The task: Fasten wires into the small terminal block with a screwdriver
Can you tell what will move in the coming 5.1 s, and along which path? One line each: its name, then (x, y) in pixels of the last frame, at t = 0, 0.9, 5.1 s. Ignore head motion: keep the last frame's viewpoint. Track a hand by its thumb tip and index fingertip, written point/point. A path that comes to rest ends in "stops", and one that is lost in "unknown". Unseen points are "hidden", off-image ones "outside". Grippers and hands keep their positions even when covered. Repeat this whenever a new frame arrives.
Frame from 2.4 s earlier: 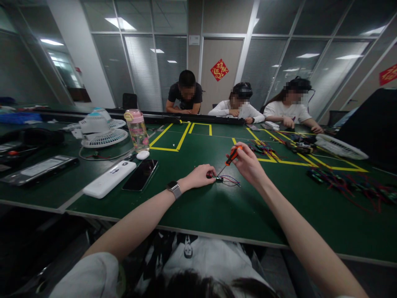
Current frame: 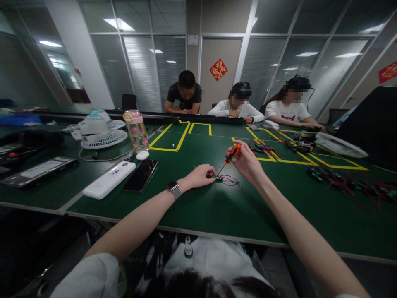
left hand: (215, 180)/(215, 178) (215, 180)/(215, 177) (201, 194)/(218, 192)

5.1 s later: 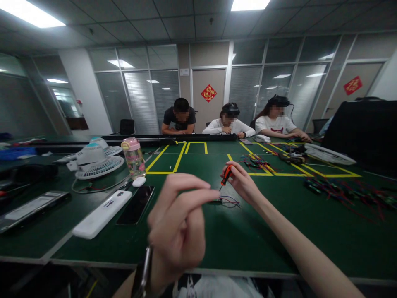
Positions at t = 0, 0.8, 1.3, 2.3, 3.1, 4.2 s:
left hand: (198, 224)/(214, 220) (216, 203)/(216, 199) stops
right hand: (232, 168)/(228, 164) (230, 168)/(226, 166) (229, 166)/(227, 165) (224, 167)/(221, 165) stops

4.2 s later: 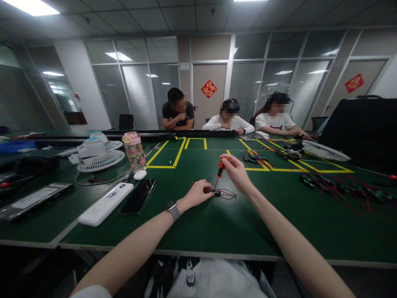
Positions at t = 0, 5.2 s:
left hand: (215, 194)/(215, 193) (220, 170)/(219, 163)
right hand: (223, 159)/(219, 158) (230, 156)/(227, 148)

